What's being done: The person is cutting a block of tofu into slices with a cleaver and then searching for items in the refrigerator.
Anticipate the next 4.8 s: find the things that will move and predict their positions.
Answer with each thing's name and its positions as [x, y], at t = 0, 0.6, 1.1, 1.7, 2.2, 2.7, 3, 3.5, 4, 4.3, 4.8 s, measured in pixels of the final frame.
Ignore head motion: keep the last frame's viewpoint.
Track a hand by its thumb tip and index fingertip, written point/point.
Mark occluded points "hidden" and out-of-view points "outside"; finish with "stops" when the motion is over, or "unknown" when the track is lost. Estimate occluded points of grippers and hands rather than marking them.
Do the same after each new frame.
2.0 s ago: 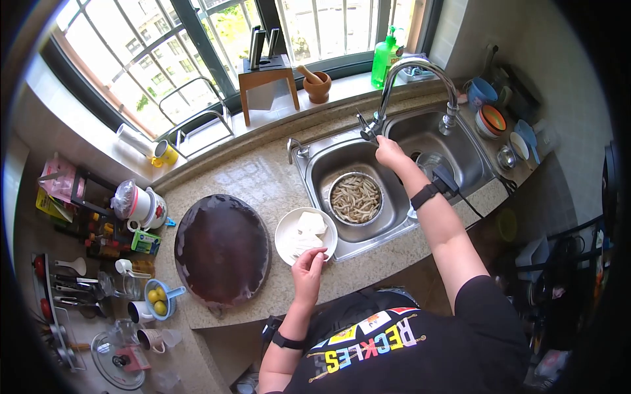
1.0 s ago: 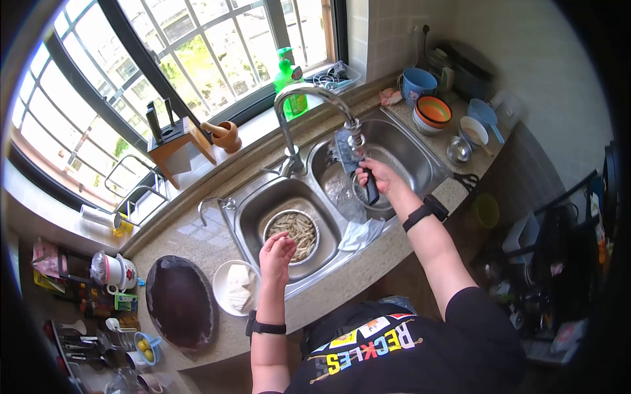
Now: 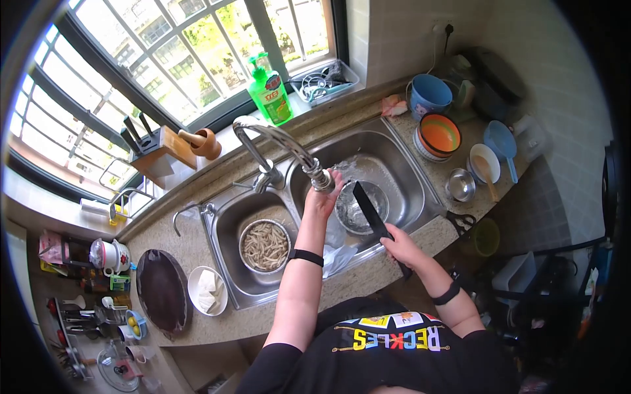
black-handled cleaver: [373, 218] [331, 197] [368, 221] [370, 230] [354, 232] [180, 273] [156, 280] [164, 272] [169, 271] stops
left hand: [322, 171]/[327, 166] [250, 182]/[240, 182] [259, 186]/[250, 182] [322, 260]/[316, 249] [302, 281]/[299, 269] [235, 321]/[236, 315] [197, 338]/[197, 331] [199, 341]/[198, 334] [229, 316]/[232, 309] [276, 285]/[280, 278] [309, 252]/[309, 245]
right hand: [382, 236]/[378, 221] [350, 217]/[338, 204] [384, 244]/[379, 228] [390, 244]/[384, 233] [383, 248]/[374, 237] [195, 290]/[182, 286] [159, 284]/[154, 285] [173, 269]/[165, 272] [314, 247]/[317, 242] [346, 235]/[343, 229] [335, 228]/[335, 231]

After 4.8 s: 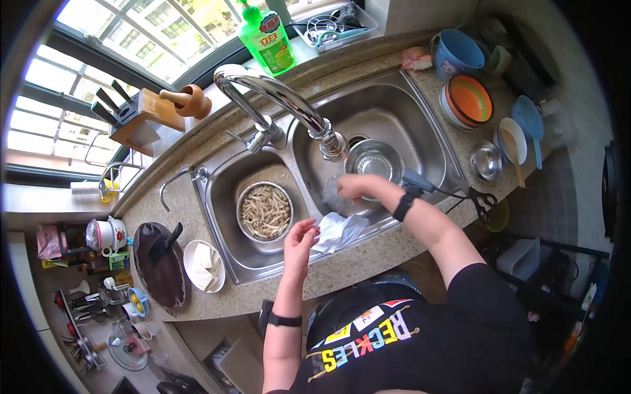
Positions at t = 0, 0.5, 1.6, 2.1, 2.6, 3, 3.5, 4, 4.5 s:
empty clear plastic bag: [335, 195] [349, 193] [335, 185] [350, 186] [345, 187] [351, 184] [381, 172] [367, 185] [429, 191]
left hand: [314, 227]/[314, 217] [340, 187]/[335, 183] [339, 198]/[343, 190] [350, 204]/[353, 201] [347, 201]/[352, 200] [351, 208]/[355, 193] [353, 219]/[358, 204] [355, 218]/[357, 202] [374, 201]/[376, 194]
right hand: [343, 194]/[344, 197] [364, 201]/[362, 191] [343, 214]/[348, 200] [358, 202]/[353, 197] [350, 203]/[355, 201] [347, 199]/[342, 185] [380, 181]/[374, 188] [373, 197]/[376, 184] [472, 223]/[477, 211]

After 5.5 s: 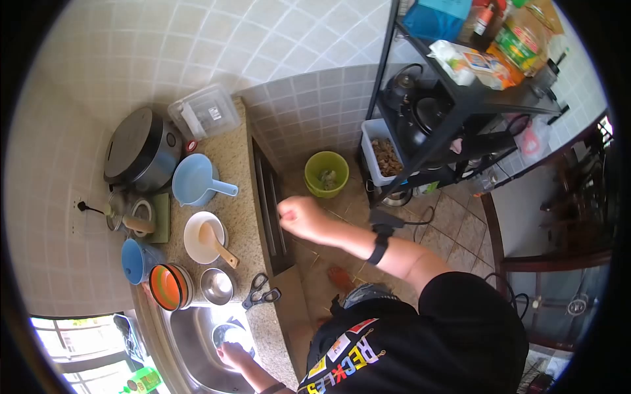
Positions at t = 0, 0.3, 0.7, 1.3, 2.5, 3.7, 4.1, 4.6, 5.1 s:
left hand: [224, 340]/[221, 341] [212, 370]/[218, 379] [231, 381]/[210, 379] [237, 377]/[223, 369] [524, 211]/[524, 206] [583, 215]/[584, 216] [592, 218]/[592, 220] [598, 249]/[598, 252] unknown
right hand: [284, 220]/[293, 220] [225, 376]/[222, 371] [231, 391]/[222, 384] [251, 371]/[249, 366] [533, 249]/[533, 245] [579, 224]/[579, 227] [589, 223]/[589, 227] [591, 262]/[590, 267] [590, 275]/[589, 281]

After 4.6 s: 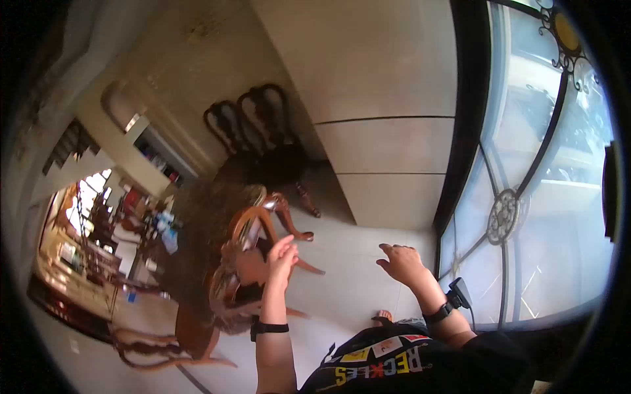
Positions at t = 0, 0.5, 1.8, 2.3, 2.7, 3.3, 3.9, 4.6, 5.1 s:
refrigerator door: [365, 54] [365, 54] [438, 76] [502, 100] [493, 76] [429, 34] stops
left hand: [294, 245]/[293, 236] [302, 117]/[302, 115] [329, 183]/[329, 169] [347, 187]/[351, 179] [345, 146]/[349, 139] [323, 117]/[325, 114] [333, 103]/[335, 101] [338, 101]/[341, 100] [325, 104]/[330, 101]
right hand: [379, 262]/[384, 250] [416, 234]/[426, 222] [345, 174]/[383, 145] [484, 214]/[515, 205] [412, 160]/[434, 142] [330, 23]/[337, 11] outside outside outside

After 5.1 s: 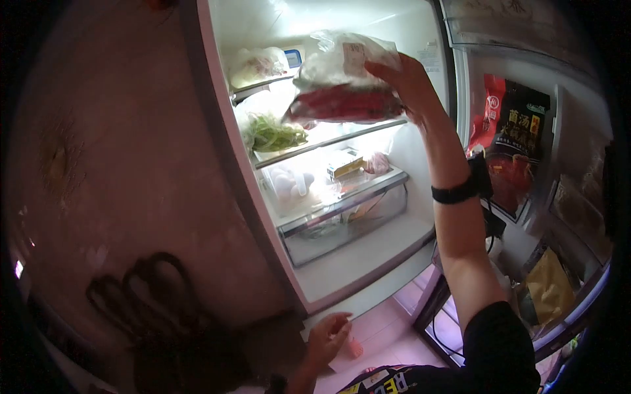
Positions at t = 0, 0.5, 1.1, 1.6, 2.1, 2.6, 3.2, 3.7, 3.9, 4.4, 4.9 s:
bag of red chili peppers: [343, 84] [328, 295] [331, 305] [330, 305] [330, 304] [332, 305] [332, 310] [338, 317] [335, 324] [330, 319] [330, 320]
small knotted bag of red food: [308, 120] [308, 120] [308, 120] [308, 120] [307, 119] [322, 115] [317, 118] stops
left hand: [348, 323]/[347, 313] [338, 319]/[315, 291] [347, 308]/[331, 298] [337, 304]/[330, 295] [337, 308]/[329, 297] [338, 309]/[330, 299] [340, 315]/[334, 306] [347, 325]/[341, 313] [345, 330]/[337, 319] [340, 321]/[331, 312] [338, 324]/[330, 315]
right hand: [369, 65]/[369, 60] [349, 299]/[350, 282] [365, 295]/[348, 281] [349, 140]/[354, 132] [305, 104]/[317, 95] [332, 87]/[338, 92] [334, 95]/[346, 93] [373, 137]/[382, 135] [367, 153]/[378, 153] [375, 141]/[379, 144] [384, 136]/[383, 139]

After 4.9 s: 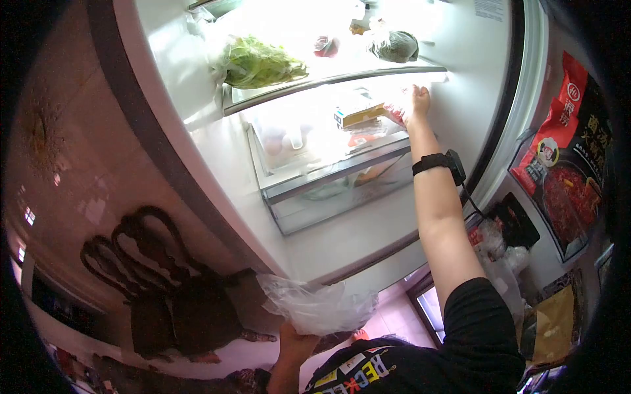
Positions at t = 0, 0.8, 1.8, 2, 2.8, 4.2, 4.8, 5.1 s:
bag of red chili peppers: [319, 309] [302, 335] [282, 344] [281, 347] [280, 365] [274, 344] stops
bag of pink meat: [398, 111] [351, 236] [298, 375] [297, 377] [291, 393] [280, 374] stops
clear crisper drawer: [345, 190] [345, 190] [345, 190] [352, 192] [380, 249] [371, 252] stops
bag of green onions: [328, 190] [328, 190] [328, 190] [328, 190] [328, 190] [334, 202] [355, 199] [364, 192]
left hand: [327, 323]/[319, 310] [305, 342]/[296, 313] [277, 344]/[270, 329] [275, 344]/[263, 328] [274, 364]/[245, 337] [259, 336]/[228, 307] [257, 339]/[235, 315] [267, 339]/[252, 321]
right hand: [412, 82]/[411, 86] [385, 183]/[381, 184] [325, 261]/[326, 262] [350, 177]/[352, 177] [383, 243]/[390, 231] [340, 132]/[341, 127] [400, 70]/[390, 64] [427, 63]/[418, 56]

